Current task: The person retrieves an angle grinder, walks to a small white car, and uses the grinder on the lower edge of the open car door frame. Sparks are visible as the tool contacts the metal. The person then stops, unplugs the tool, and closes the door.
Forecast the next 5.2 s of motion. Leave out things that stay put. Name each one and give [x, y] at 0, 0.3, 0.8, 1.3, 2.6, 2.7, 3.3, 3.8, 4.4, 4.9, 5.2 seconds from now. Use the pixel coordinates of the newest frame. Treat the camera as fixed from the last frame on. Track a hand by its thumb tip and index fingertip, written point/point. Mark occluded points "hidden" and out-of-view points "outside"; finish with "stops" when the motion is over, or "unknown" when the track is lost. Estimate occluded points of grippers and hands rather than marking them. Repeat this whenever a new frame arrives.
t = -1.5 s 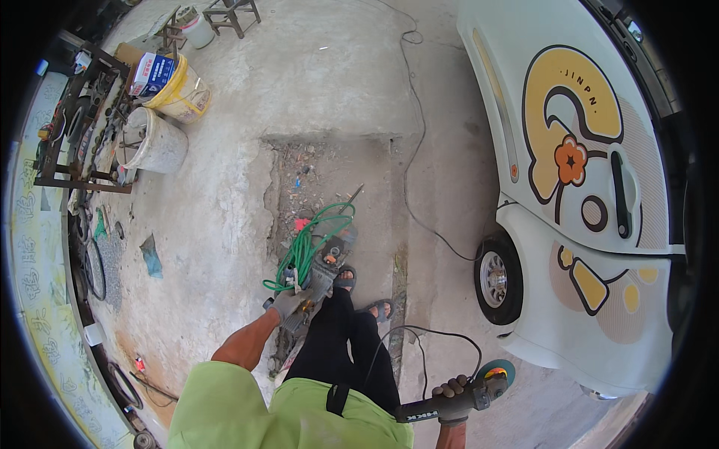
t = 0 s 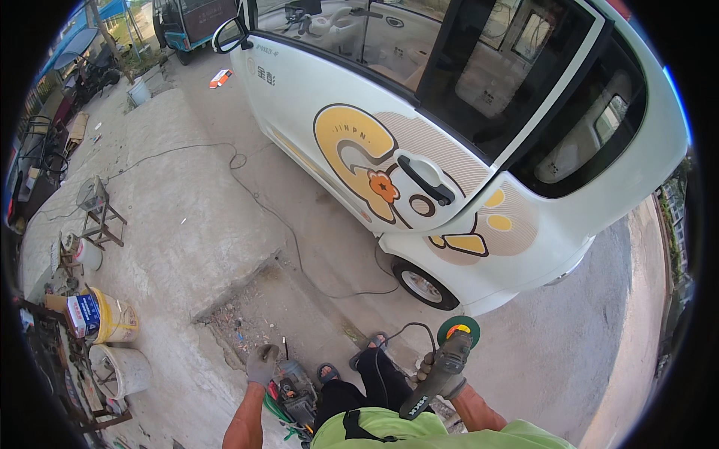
angle grinder with green disc: [444, 365] [470, 353] [480, 350] [463, 341] [372, 262] [360, 255] [339, 238] [321, 247] [327, 273] stops
white car door: [376, 129] [376, 129] [360, 130] [320, 113] [212, 244] stops
black charger plug with cord: hidden hidden hidden hidden hidden hidden hidden [381, 183] [390, 201] [393, 208] [393, 211]
left hand: [274, 350]/[272, 348] [410, 224]/[404, 206] [433, 210]/[419, 197] [382, 249]/[373, 231] [347, 296]/[347, 276] [360, 280]/[353, 260] [339, 244]/[349, 244] [320, 248]/[333, 252] [324, 273]/[335, 278] stops
right hand: [440, 355]/[431, 361] [469, 344]/[458, 349] [477, 341]/[467, 344] [461, 334]/[450, 336] [379, 256]/[365, 254] [369, 251]/[357, 248] [361, 238]/[361, 238] [368, 227]/[364, 226] [397, 207]/[395, 204] [396, 215]/[399, 212] [395, 220]/[401, 218]

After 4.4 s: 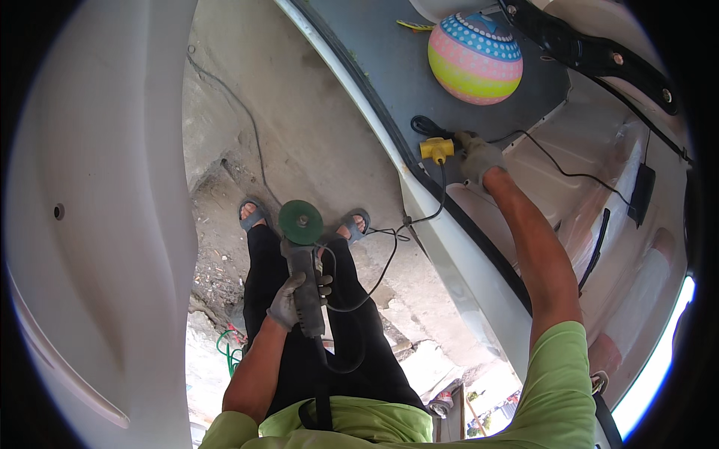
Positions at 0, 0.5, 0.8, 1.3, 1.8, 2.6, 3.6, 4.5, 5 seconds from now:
angle grinder with green disc: [303, 265] [298, 257] [299, 256] [301, 251] [296, 248] [263, 250] [293, 197] [279, 174] [307, 216]
yellow extension socket: [437, 149] [437, 149] [437, 149] [433, 164] [440, 165] stops
black charger plug with cord: [460, 145] [457, 155] [456, 166] [455, 168] [456, 171] stops
left hand: [298, 275]/[317, 272] [294, 268]/[313, 266] [296, 267]/[315, 265] [298, 264]/[315, 265] [294, 261]/[312, 261] [262, 251]/[286, 251] [282, 181]/[293, 182] [271, 161]/[270, 166] [295, 187]/[292, 178]
right hand: [465, 154]/[460, 138] [454, 162]/[458, 152] [450, 176]/[459, 169] [448, 174]/[456, 169] [451, 179]/[460, 178] [349, 265]/[347, 266] [371, 227]/[384, 229] [357, 222]/[353, 222] [374, 225]/[366, 225]

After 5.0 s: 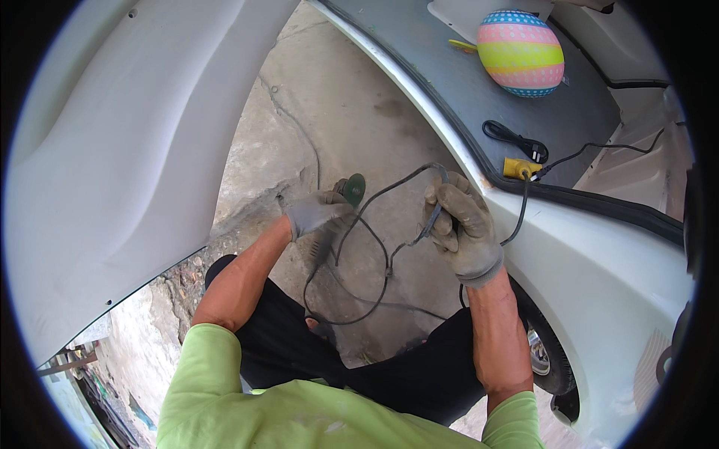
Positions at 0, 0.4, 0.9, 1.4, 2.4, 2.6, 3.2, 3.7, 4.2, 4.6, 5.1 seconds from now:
yellow extension socket: [521, 169] [521, 169] [521, 169] [521, 169] [520, 169] [513, 165] [475, 103] [450, 139] [417, 159] [385, 165] [387, 172]
grey grinder plug with cord: [426, 230] [412, 261] [447, 197] [516, 115] [463, 136] [462, 157] [520, 142] [471, 163] [442, 172] [434, 181] [418, 192]
small metal hex key: hidden [456, 235] [477, 211] [492, 193] [479, 209] hidden hidden hidden hidden hidden hidden
left hand: [349, 215]/[349, 214] [420, 278]/[420, 269] [393, 221]/[418, 237] [398, 267]/[421, 267] [507, 171]/[520, 157] [499, 160]/[510, 145] [446, 102]/[454, 82] [434, 122]/[444, 104] [404, 127]/[431, 129] [385, 129]/[396, 133] [391, 136]/[402, 143]
right hand: [445, 191]/[433, 199] [430, 233]/[417, 238] [467, 180]/[437, 190] [480, 176]/[470, 160] [465, 197]/[463, 169] [463, 196]/[459, 174] [511, 176]/[495, 160] [478, 186]/[453, 189] [437, 212]/[422, 203] [440, 203]/[421, 200] [428, 217]/[414, 215]

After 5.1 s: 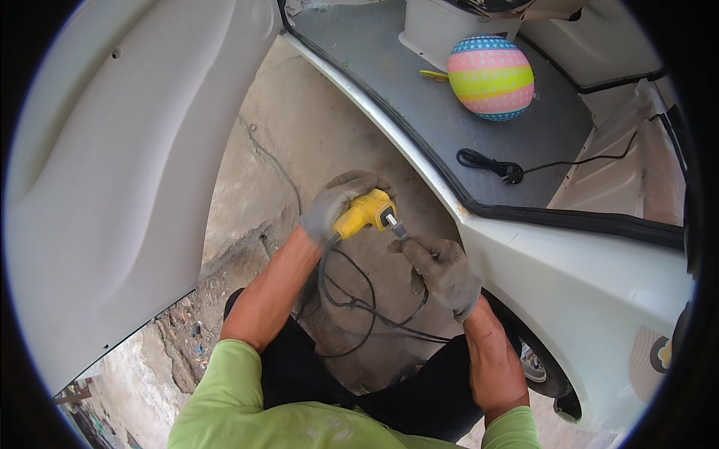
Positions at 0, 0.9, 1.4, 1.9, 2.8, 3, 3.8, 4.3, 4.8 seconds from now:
angle grinder with green disc: [356, 229] [356, 229] [356, 229] [356, 229] [356, 229] [356, 229] [315, 239] [279, 205] [290, 212]
yellow extension socket: [366, 212] [367, 227] [373, 232] [375, 234] [382, 250] [397, 251] [382, 257] stops
grey grinder plug with cord: [398, 229] [399, 245] [403, 244] [402, 247] [407, 258] [414, 264] [398, 258] hidden hidden
left hand: [368, 176]/[379, 181] [380, 195]/[387, 197] [386, 200]/[393, 203] [389, 202]/[394, 203] [392, 227]/[395, 224] [345, 215]/[341, 216] [333, 248]/[322, 244] [321, 198]/[333, 183] [318, 185]/[347, 188]
right hand: [409, 253]/[395, 252] [412, 265]/[404, 265] [412, 256]/[411, 266] [411, 257]/[409, 266] [410, 267]/[416, 273] [414, 277]/[423, 278] [395, 256]/[387, 253] [376, 250]/[365, 252] [360, 271]/[355, 266]

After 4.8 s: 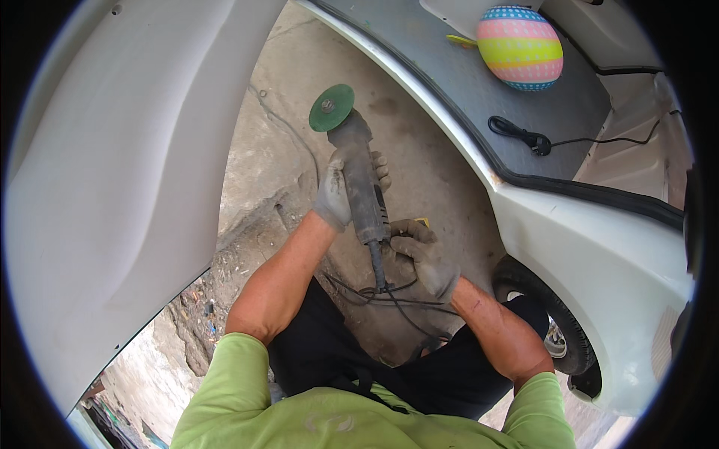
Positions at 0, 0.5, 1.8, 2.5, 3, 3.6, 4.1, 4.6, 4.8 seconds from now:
angle grinder with green disc: [357, 171] [368, 167] [407, 193] [403, 194] [405, 197] [400, 197] [394, 200] stops
small metal hex key: hidden hidden [458, 176] [452, 184] [449, 185] [448, 189] [443, 192] stops
left hand: [345, 148]/[376, 152] [357, 151]/[384, 159] [405, 216]/[393, 203] [406, 219]/[393, 205] [410, 218]/[393, 210] [410, 220]/[388, 212] [407, 224]/[385, 214] stops
right hand: [394, 240]/[387, 234] [378, 254]/[375, 245] [461, 185]/[461, 186] [451, 191]/[456, 191] [449, 193]/[453, 194] [446, 197]/[450, 196] [441, 198]/[448, 199] stops

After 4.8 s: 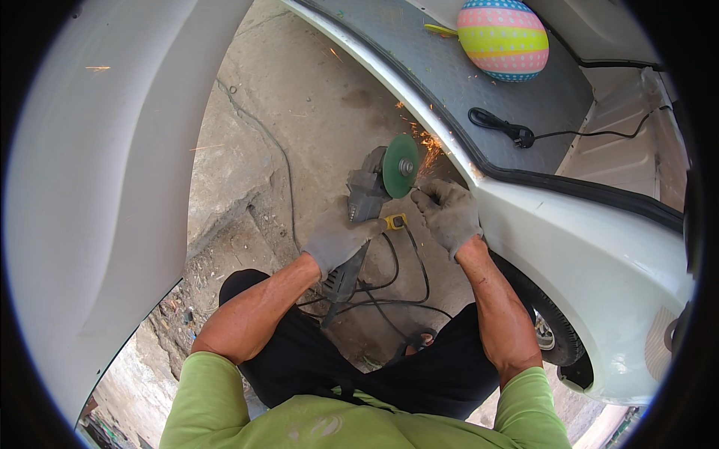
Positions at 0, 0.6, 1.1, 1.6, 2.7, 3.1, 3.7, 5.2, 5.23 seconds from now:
angle grinder with green disc: [366, 204] [367, 205] [367, 205] [366, 206] [347, 197] [347, 196] [356, 205] [359, 211] [359, 211]
small metal hex key: [419, 189] [419, 189] [418, 191] [417, 191] [434, 208] [437, 194] [425, 186] [413, 192] [413, 192]
left hand: [381, 225]/[356, 217] [381, 226]/[357, 217] [382, 227]/[358, 216] [380, 227]/[355, 216] [361, 210]/[347, 200] [362, 212]/[348, 198] [371, 223]/[358, 207] [375, 229]/[353, 218] [376, 229]/[353, 217]
right hand: [417, 197]/[425, 195] [417, 198]/[423, 196] [415, 197]/[422, 197] [414, 197]/[421, 199] [438, 201]/[420, 203] [440, 196]/[423, 204] [428, 197]/[417, 211] [413, 206]/[412, 209] [413, 206]/[412, 209]

